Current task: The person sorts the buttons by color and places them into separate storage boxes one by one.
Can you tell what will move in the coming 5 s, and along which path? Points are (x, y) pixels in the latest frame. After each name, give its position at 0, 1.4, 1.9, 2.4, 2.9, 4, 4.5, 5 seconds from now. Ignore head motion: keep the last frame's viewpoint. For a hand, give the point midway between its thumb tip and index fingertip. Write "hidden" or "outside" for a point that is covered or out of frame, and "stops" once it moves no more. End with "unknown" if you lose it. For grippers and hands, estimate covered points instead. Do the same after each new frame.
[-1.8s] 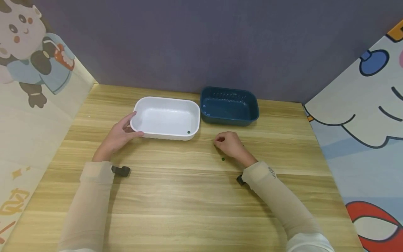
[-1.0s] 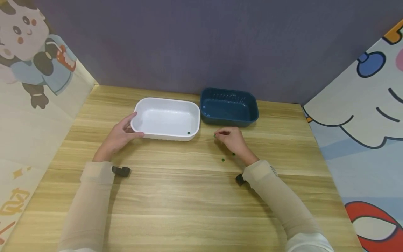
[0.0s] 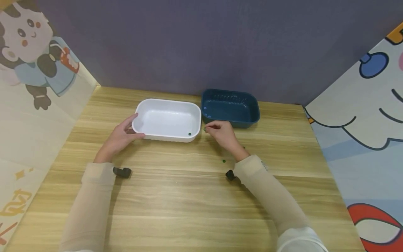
small green button: (205, 130) (191, 127) stops
right hand: (207, 128) (198, 122) (206, 123) (215, 127) (228, 137) (250, 148) (249, 147) (240, 135)

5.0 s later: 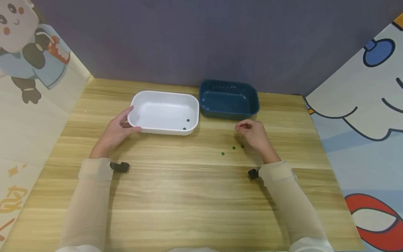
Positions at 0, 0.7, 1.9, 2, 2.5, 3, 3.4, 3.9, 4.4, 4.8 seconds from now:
small green button: (237, 128) (229, 127) (208, 125) (207, 125) (197, 122) (193, 120) (190, 127) stops
right hand: (238, 128) (231, 126) (210, 124) (208, 123) (199, 121) (196, 120) (198, 119) (221, 123) (234, 136) (244, 143)

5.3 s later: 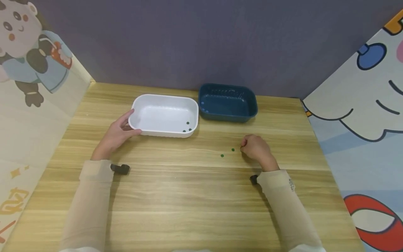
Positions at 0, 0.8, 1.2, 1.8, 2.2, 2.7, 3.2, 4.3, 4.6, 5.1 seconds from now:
small green button: (241, 148) (238, 139) (238, 132) (234, 131) (229, 129) (220, 125) (212, 121) hidden hidden hidden
right hand: (246, 149) (241, 137) (241, 130) (236, 130) (231, 127) (222, 123) (214, 119) (198, 119) (203, 119) (221, 127)

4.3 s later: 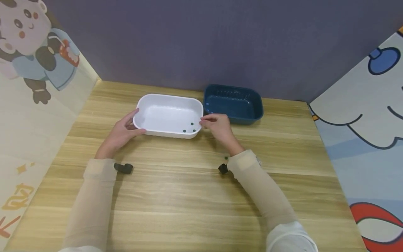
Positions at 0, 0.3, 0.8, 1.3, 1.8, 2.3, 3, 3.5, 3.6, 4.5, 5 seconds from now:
small green button: (237, 152) (237, 152) (237, 152) (237, 152) (237, 152) (236, 151) (234, 143) (230, 134) (230, 133) (213, 126) (200, 121)
right hand: (202, 120) (208, 121) (225, 129) (233, 137) (241, 153) (241, 153) (237, 143) (233, 135) (233, 134) (215, 126) (202, 121)

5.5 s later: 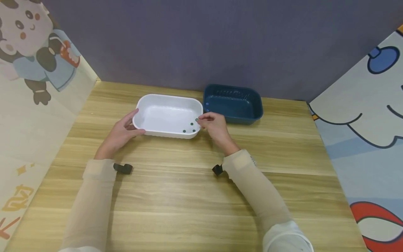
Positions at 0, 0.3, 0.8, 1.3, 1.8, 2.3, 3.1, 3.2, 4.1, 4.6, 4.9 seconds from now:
small green button: (196, 120) (196, 122) (195, 129) stops
small green button: (226, 158) (226, 158) (226, 158) (226, 158) (226, 158) (226, 158) (226, 159) (226, 159) (228, 145) (227, 141) (226, 139)
right hand: (199, 120) (199, 118) (206, 118) (218, 127) (228, 140) (229, 159) (230, 161) (230, 161) (231, 146) (230, 142) (228, 140)

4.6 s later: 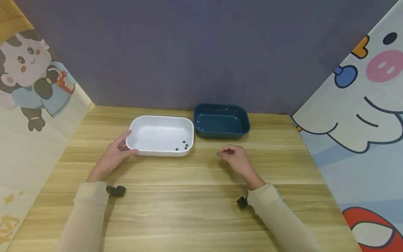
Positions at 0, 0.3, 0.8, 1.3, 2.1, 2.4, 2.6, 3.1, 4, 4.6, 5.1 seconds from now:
small green button: (218, 154) (216, 152) (212, 150) (206, 148) (199, 144) (198, 142) (196, 142) (192, 140) (188, 139) (185, 148) (185, 148)
right hand: (220, 155) (219, 153) (214, 151) (209, 148) (202, 144) (200, 143) (199, 143) (194, 140) (189, 140) stops

